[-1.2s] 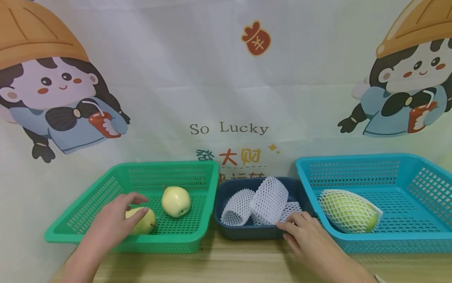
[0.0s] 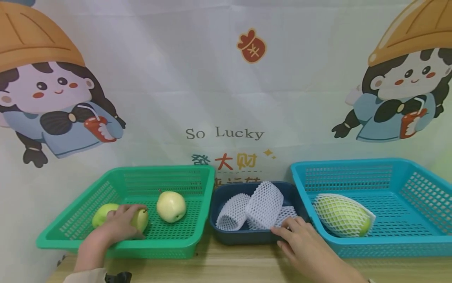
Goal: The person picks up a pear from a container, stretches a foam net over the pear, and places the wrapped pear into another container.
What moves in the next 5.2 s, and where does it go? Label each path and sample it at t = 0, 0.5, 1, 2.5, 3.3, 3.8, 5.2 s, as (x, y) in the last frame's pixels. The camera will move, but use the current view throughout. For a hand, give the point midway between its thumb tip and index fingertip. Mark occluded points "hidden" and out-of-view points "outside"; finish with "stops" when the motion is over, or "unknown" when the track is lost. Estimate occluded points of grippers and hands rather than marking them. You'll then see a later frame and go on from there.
yellow pear: (134, 222) (141, 228) (142, 226) (182, 216) (226, 244) (239, 264) (245, 265)
left hand: (148, 215) (149, 219) (151, 217) (193, 209) (233, 237) (243, 253) (245, 251)
right hand: (266, 230) (266, 230) (266, 230) (266, 231) (266, 231) (266, 231) (249, 217)

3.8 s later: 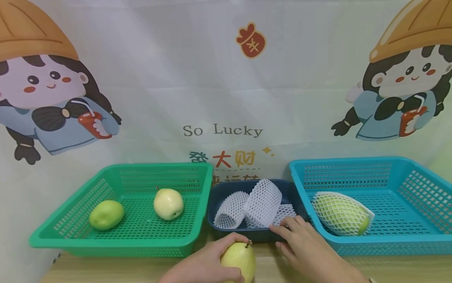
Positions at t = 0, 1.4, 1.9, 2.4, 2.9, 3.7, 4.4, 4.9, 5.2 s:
white foam net: (232, 210) (232, 210) (232, 210) (232, 210) (233, 210) (238, 195) (251, 201) (251, 213) (249, 214)
right hand: (264, 229) (247, 215) (231, 210) (229, 220) (233, 210) (246, 188) (259, 182) (259, 185) (259, 187)

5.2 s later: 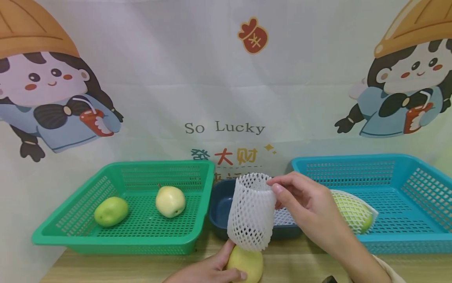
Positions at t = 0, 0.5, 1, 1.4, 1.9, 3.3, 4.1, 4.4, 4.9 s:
white foam net: (251, 212) (248, 218) (245, 221) (243, 225) (243, 235) (243, 248) (245, 249) stops
left hand: (241, 243) (237, 242) (225, 223) (227, 220) (230, 229) (235, 240) (236, 245) (236, 248) (233, 252)
right hand: (261, 185) (254, 190) (252, 193) (246, 197) (244, 203) (242, 241) (243, 247) (243, 250) (243, 251)

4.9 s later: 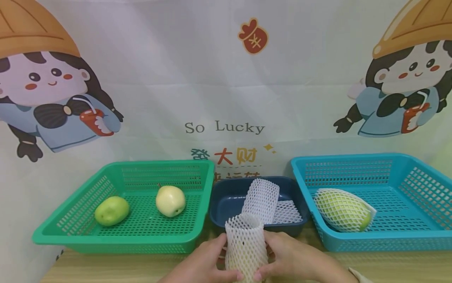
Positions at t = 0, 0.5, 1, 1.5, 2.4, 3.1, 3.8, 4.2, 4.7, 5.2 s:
yellow pear: (246, 264) (247, 264) (247, 264) (248, 262) (261, 260) (268, 264) (265, 267) stops
white foam net: (246, 251) (247, 253) (247, 256) (248, 256) (254, 255) (260, 263) (256, 266) (255, 267) (256, 267) (259, 267)
left hand: (234, 251) (233, 253) (232, 254) (232, 255) (247, 265) (222, 251) (229, 264) (227, 266) (225, 267) (231, 268)
right hand: (243, 249) (248, 254) (250, 256) (249, 256) (260, 246) (267, 251) (256, 250) (253, 254) (255, 254) (258, 254)

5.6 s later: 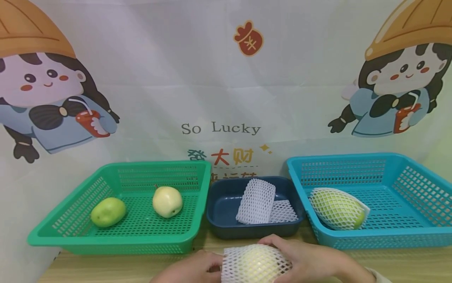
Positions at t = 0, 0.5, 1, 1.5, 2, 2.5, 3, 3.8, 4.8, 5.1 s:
right hand: (256, 253) (273, 252) (277, 269) (284, 267) (287, 258) (273, 246) (277, 248) (279, 243) (242, 255) (242, 257)

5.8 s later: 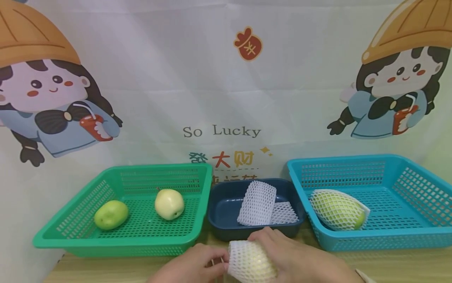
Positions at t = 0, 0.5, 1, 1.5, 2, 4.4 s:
yellow pear: (259, 262) (268, 249) (280, 235) (295, 212) (317, 194) hidden
white foam net: (258, 262) (267, 248) (279, 233) (294, 210) (314, 193) hidden
left hand: (223, 261) (220, 251) (191, 230) (180, 237) stops
right hand: (244, 255) (257, 239) (267, 224) (279, 204) (300, 184) unknown

